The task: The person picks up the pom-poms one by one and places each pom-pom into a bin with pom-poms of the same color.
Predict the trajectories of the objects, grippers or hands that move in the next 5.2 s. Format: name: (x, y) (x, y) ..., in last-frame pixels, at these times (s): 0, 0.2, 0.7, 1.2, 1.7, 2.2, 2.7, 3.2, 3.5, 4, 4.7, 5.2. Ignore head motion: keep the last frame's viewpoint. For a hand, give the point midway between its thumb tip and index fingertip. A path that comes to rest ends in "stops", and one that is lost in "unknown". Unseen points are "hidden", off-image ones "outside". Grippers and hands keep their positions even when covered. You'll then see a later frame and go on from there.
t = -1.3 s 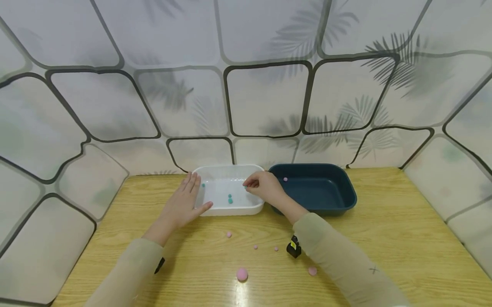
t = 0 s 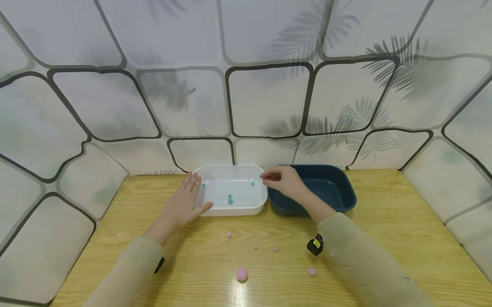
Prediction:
right hand: (262, 179) (272, 178) (305, 171) (329, 175) (334, 184) (331, 186) (331, 188) unknown

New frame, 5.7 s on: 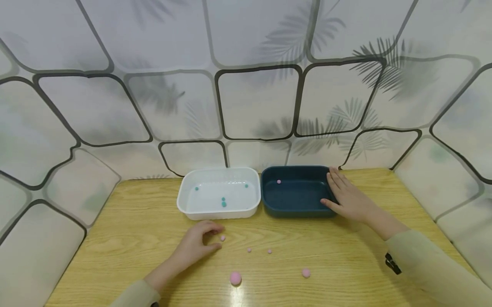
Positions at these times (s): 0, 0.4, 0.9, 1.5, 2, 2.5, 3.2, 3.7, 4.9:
small pink pom-pom: (223, 238) (223, 238) (223, 237) (230, 235) (248, 233) (261, 226) (274, 202) (279, 189) (289, 201)
left hand: (223, 237) (226, 237) (226, 237) (232, 234) (251, 232) (263, 225) (276, 201) (281, 189) (281, 182)

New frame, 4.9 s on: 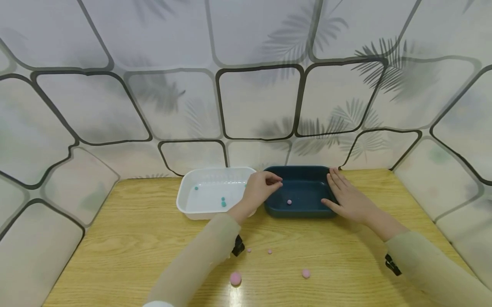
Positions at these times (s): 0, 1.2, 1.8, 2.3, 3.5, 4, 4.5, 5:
large pink pom-pom: (236, 279) (236, 279) (236, 279) (236, 279) (236, 279) (236, 279) (237, 276) (243, 267)
left hand: (282, 182) (266, 198) (256, 218) (248, 240) (239, 273) (239, 280) (241, 277) (248, 266)

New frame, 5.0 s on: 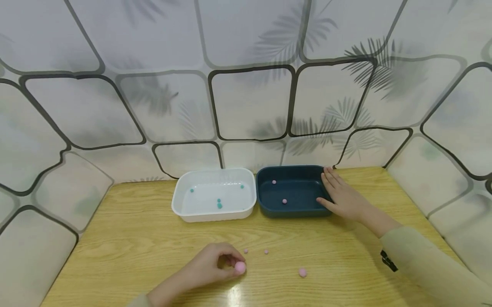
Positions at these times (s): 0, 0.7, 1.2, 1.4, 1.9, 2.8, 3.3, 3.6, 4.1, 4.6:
large pink pom-pom: (240, 268) (253, 241) (258, 229) (261, 221) (267, 200) (274, 182) (276, 182) (276, 181) (271, 188) (271, 188)
left hand: (244, 267) (255, 240) (261, 228) (265, 221) (270, 199) (276, 181) (278, 181) (277, 180) (276, 179) (273, 181)

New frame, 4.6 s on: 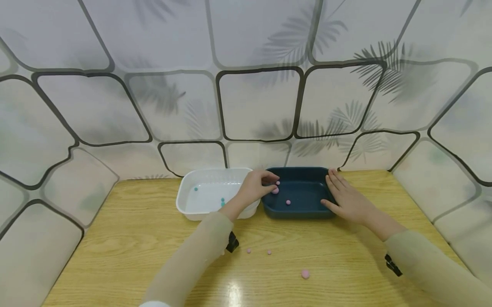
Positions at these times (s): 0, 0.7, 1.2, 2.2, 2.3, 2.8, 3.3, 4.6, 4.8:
left hand: (277, 182) (277, 195) (272, 207) (256, 229) (255, 230) (251, 238) (250, 247) stops

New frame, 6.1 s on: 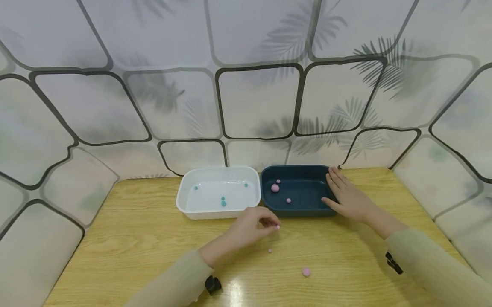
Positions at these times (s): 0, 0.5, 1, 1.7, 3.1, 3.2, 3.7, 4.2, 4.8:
tiny pink pom-pom: (278, 227) (282, 208) (278, 191) (279, 182) (307, 181) stops
left hand: (279, 227) (283, 208) (279, 191) (280, 181) (279, 185) (279, 187) (278, 198) (276, 210) (276, 227)

